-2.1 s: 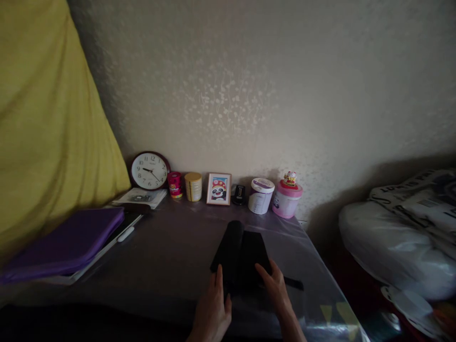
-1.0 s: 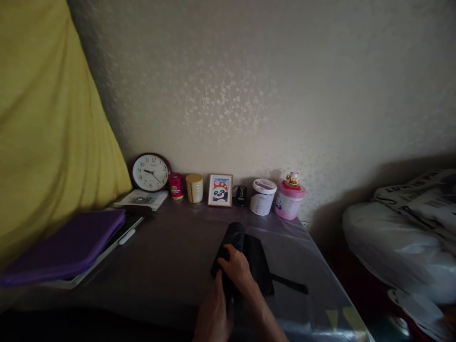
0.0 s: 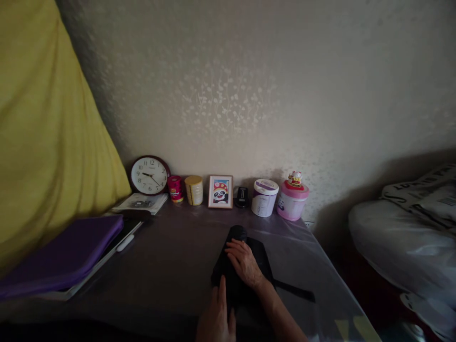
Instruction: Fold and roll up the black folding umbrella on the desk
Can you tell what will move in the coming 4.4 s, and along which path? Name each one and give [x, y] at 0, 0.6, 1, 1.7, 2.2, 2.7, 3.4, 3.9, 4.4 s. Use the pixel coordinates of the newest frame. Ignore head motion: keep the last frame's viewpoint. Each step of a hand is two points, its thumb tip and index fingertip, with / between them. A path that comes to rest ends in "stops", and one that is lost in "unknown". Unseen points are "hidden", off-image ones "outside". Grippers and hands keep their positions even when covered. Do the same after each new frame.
left hand: [227, 310]/[221, 278] [226, 309]/[222, 278] [228, 307]/[221, 278] [228, 307]/[220, 278] [228, 306]/[221, 278] [226, 305]/[221, 280] [226, 311]/[232, 291] [224, 308]/[223, 277] [226, 309]/[223, 276]
right hand: [231, 254]/[224, 252] [222, 254]/[217, 257] [268, 261]/[265, 255] [262, 274]/[264, 265] [246, 261]/[248, 249] [226, 264]/[228, 250] [221, 274]/[216, 263] [232, 270]/[224, 266] [236, 234]/[234, 225]

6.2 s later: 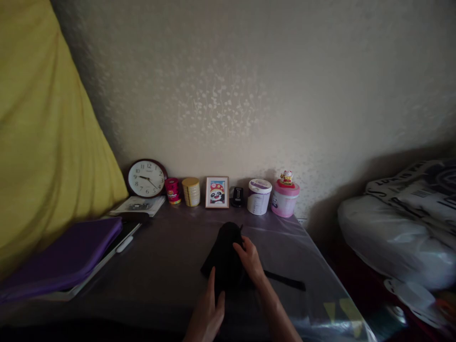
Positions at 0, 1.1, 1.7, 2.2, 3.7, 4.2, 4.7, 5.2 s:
black folding umbrella: [227, 260] [226, 261] [225, 259] [224, 259] [236, 266] [229, 263] stops
right hand: [236, 243]/[238, 237] [217, 250]/[219, 243] [217, 259]/[209, 259] [217, 244]/[211, 243] unknown

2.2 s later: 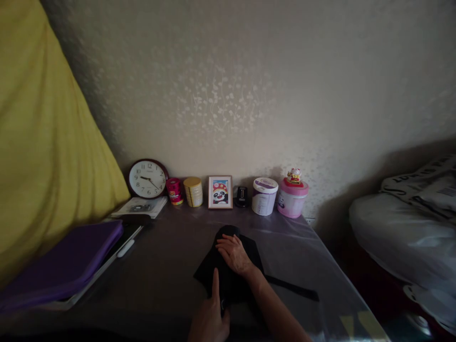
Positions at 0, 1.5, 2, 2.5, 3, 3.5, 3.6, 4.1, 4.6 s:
black folding umbrella: [229, 266] [242, 277] [235, 270] stops
left hand: [224, 309]/[214, 272] [226, 315]/[227, 305] unknown

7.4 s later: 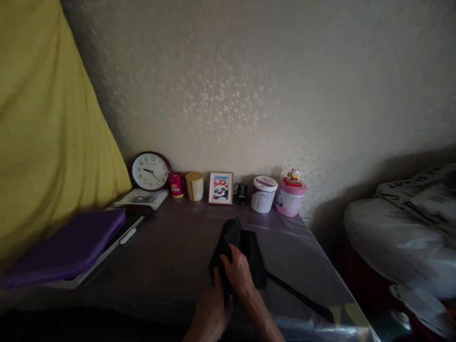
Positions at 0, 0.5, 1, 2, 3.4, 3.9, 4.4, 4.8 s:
right hand: [225, 255]/[224, 244] [220, 262]/[216, 254] [222, 258]/[215, 252] [233, 225]/[230, 220] [248, 264]/[253, 257] [233, 255]/[235, 243] [222, 260]/[217, 253] [219, 269]/[214, 270]

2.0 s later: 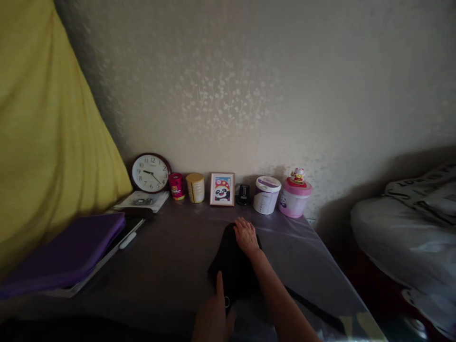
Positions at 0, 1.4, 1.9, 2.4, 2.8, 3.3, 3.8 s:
left hand: [230, 306]/[219, 273] [227, 299]/[215, 273] [227, 298]/[217, 272] [228, 298]/[217, 273] [229, 302]/[211, 268] [226, 298]/[216, 270] [227, 302]/[217, 271]
right hand: [235, 228]/[232, 223] [252, 271]/[257, 263] [236, 261]/[238, 247] [224, 267]/[219, 258] [222, 276]/[216, 277] [232, 257]/[226, 247] [237, 237]/[237, 230]

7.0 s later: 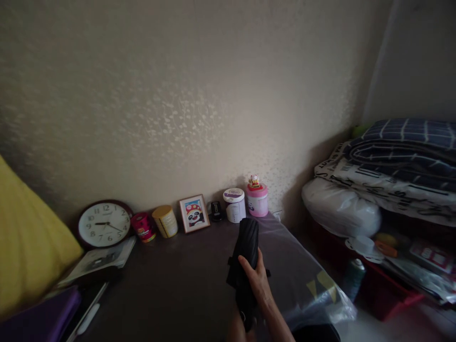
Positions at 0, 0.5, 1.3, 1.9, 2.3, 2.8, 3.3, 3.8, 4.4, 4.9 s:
black folding umbrella: [244, 266] [247, 271] [246, 275] [241, 275] [238, 279] [237, 277] [236, 276] [230, 279] stops
left hand: [256, 318]/[248, 305] [258, 321]/[254, 313] [253, 331]/[242, 299] [251, 329]/[240, 298] [246, 328]/[247, 307] [246, 327]/[228, 291] [237, 328]/[222, 290] [220, 331]/[216, 285] [208, 329]/[217, 285] [208, 329]/[218, 285]
right hand: [244, 255]/[253, 245] [247, 259]/[248, 251] [244, 257]/[247, 256] [238, 258]/[239, 257] [239, 258]/[236, 259] [235, 262]/[236, 259] [232, 266]/[244, 250] [230, 270]/[227, 270] [232, 272]/[230, 274] [229, 269]/[227, 271]

